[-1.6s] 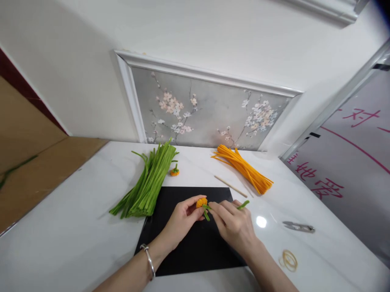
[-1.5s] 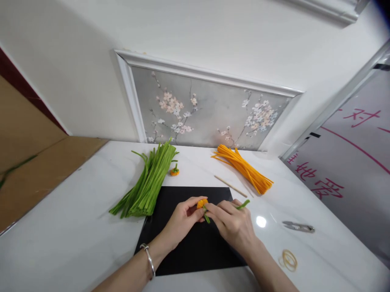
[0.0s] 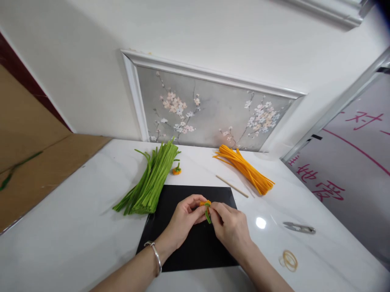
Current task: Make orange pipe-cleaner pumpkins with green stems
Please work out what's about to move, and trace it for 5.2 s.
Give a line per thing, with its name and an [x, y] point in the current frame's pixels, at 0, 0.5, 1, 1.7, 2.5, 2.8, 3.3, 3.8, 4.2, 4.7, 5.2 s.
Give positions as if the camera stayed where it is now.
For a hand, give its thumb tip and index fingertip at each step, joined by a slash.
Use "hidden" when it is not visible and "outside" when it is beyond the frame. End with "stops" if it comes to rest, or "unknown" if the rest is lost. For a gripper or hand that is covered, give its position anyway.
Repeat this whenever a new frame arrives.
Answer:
orange pipe-cleaner pumpkin with green stem: [206, 207] [207, 209] [209, 215] [209, 217] [208, 210] [209, 206] [208, 213] [212, 214] stops
left hand: [210, 207]/[207, 203] [211, 206]/[205, 202] [212, 212]/[213, 209] [213, 219]/[212, 212] [213, 215]/[216, 205] [213, 211]/[214, 198] [211, 214]/[210, 208] [209, 215]/[217, 214] [205, 215]/[214, 217] [207, 215]/[214, 215] [208, 216]/[214, 214]
right hand: [214, 207]/[209, 212] [215, 205]/[210, 209] [214, 213]/[209, 212] [215, 213]/[208, 216] [219, 211]/[209, 211] [219, 207]/[212, 207] [219, 212]/[210, 216] [220, 208]/[215, 214] [225, 205]/[218, 201] [223, 205]/[215, 212] [224, 208]/[216, 214]

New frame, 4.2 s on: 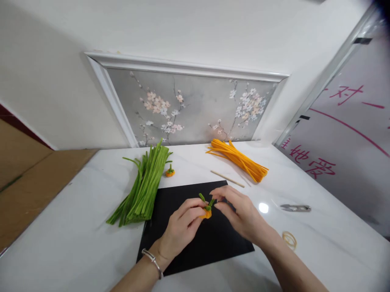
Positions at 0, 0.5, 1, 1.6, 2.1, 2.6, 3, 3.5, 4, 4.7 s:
orange pipe-cleaner pumpkin with green stem: [207, 211] [206, 213] [206, 214] [211, 218] [210, 214] [207, 206] [208, 205] [209, 208] [206, 203] [202, 204]
left hand: [201, 214]/[209, 215] [202, 214]/[209, 214] [204, 215]/[209, 212] [205, 218]/[214, 220] [212, 223]/[213, 213] [205, 209]/[208, 199] [210, 210]/[210, 207] [209, 211]/[211, 212] [207, 208]/[209, 207] [211, 211]/[212, 203]
right hand: [218, 202]/[211, 199] [216, 203]/[209, 210] [217, 205]/[211, 213] [218, 210]/[218, 219] [220, 208]/[214, 217] [225, 200]/[215, 205] [222, 203]/[215, 210] [220, 195]/[220, 193] [211, 201]/[208, 207] [212, 210]/[200, 210]

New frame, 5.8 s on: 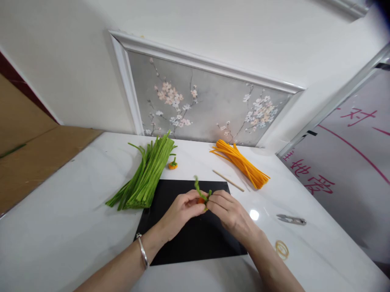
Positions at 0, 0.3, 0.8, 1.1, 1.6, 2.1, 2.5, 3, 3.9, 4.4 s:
left hand: [210, 205]/[213, 199] [207, 195]/[210, 201] [207, 198]/[204, 200] [208, 200]/[206, 200] [206, 200]/[207, 200] [212, 207]/[207, 201] [210, 207]/[210, 203] [208, 199]/[210, 197] [205, 201]/[203, 202] [201, 199]/[201, 203]
right hand: [212, 207]/[202, 209] [210, 210]/[202, 208] [215, 205]/[205, 203] [214, 203]/[208, 200] [216, 204]/[208, 200] [213, 202]/[207, 204] [210, 200]/[217, 194] [214, 199]/[220, 189] [210, 201]/[208, 203] [206, 201]/[209, 210]

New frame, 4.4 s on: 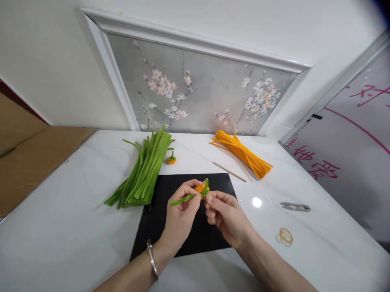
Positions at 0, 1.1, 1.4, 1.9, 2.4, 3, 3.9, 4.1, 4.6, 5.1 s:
orange pipe-cleaner pumpkin with green stem: [203, 191] [207, 204] [208, 196] [208, 194] [206, 193] [208, 199] [209, 202] [208, 204] [209, 205] [206, 201]
left hand: [200, 194]/[200, 199] [213, 209]/[216, 195] [212, 199]/[209, 195] [209, 196]/[211, 190] [206, 194]/[205, 189] [209, 196]/[210, 191] [210, 196]/[211, 194] [211, 198]/[210, 195] [212, 200]/[209, 197] [209, 197]/[208, 196]
right hand: [205, 196]/[208, 205] [219, 196]/[203, 199] [219, 192]/[212, 196] [217, 194]/[215, 199] [216, 193]/[213, 204] [218, 199]/[209, 204] [217, 196]/[207, 195] [217, 196]/[209, 201] [220, 198]/[205, 202] [214, 199]/[207, 206]

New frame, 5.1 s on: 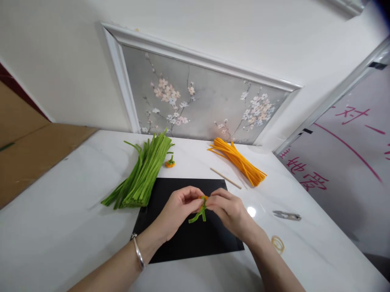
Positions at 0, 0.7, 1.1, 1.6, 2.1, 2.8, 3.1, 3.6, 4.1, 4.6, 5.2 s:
orange pipe-cleaner pumpkin with green stem: [204, 204] [206, 207] [205, 207] [207, 200] [205, 198] [202, 195] [203, 195] [204, 199] [206, 201] [208, 208] [208, 208]
left hand: [206, 201]/[205, 200] [209, 204]/[209, 203] [208, 206]/[206, 202] [208, 201]/[208, 198] [205, 198]/[204, 196] [201, 192]/[202, 184] [203, 193]/[203, 192] [201, 190]/[205, 194] [205, 195]/[210, 195] [207, 205]/[213, 209] [209, 205]/[214, 210]
right hand: [211, 203]/[204, 209] [212, 203]/[210, 209] [215, 205]/[203, 204] [214, 198]/[210, 205] [215, 198]/[210, 201] [221, 192]/[215, 189] [204, 210]/[205, 198] [214, 199]/[209, 192] [213, 198]/[211, 189] [219, 195]/[214, 187] [210, 202]/[206, 207]

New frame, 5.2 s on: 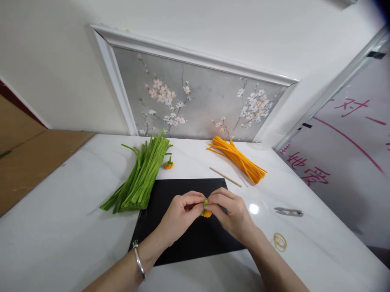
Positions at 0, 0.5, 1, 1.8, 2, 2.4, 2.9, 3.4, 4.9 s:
orange pipe-cleaner pumpkin with green stem: [207, 209] [208, 202] [208, 203] [206, 202] [205, 203] [206, 202] [209, 202] [209, 201] [206, 197]
left hand: [208, 205]/[213, 211] [204, 202]/[211, 201] [204, 201]/[209, 201] [200, 198]/[207, 200] [201, 198]/[208, 200] [199, 203]/[211, 199] [203, 200]/[212, 198] [206, 204]/[212, 201] [206, 200]/[206, 194]
right hand: [209, 202]/[205, 208] [218, 199]/[210, 198] [217, 202]/[208, 205] [215, 201]/[205, 202] [215, 201]/[205, 205] [216, 200]/[209, 203] [223, 198]/[217, 198] [218, 200]/[211, 203] [215, 198]/[214, 215]

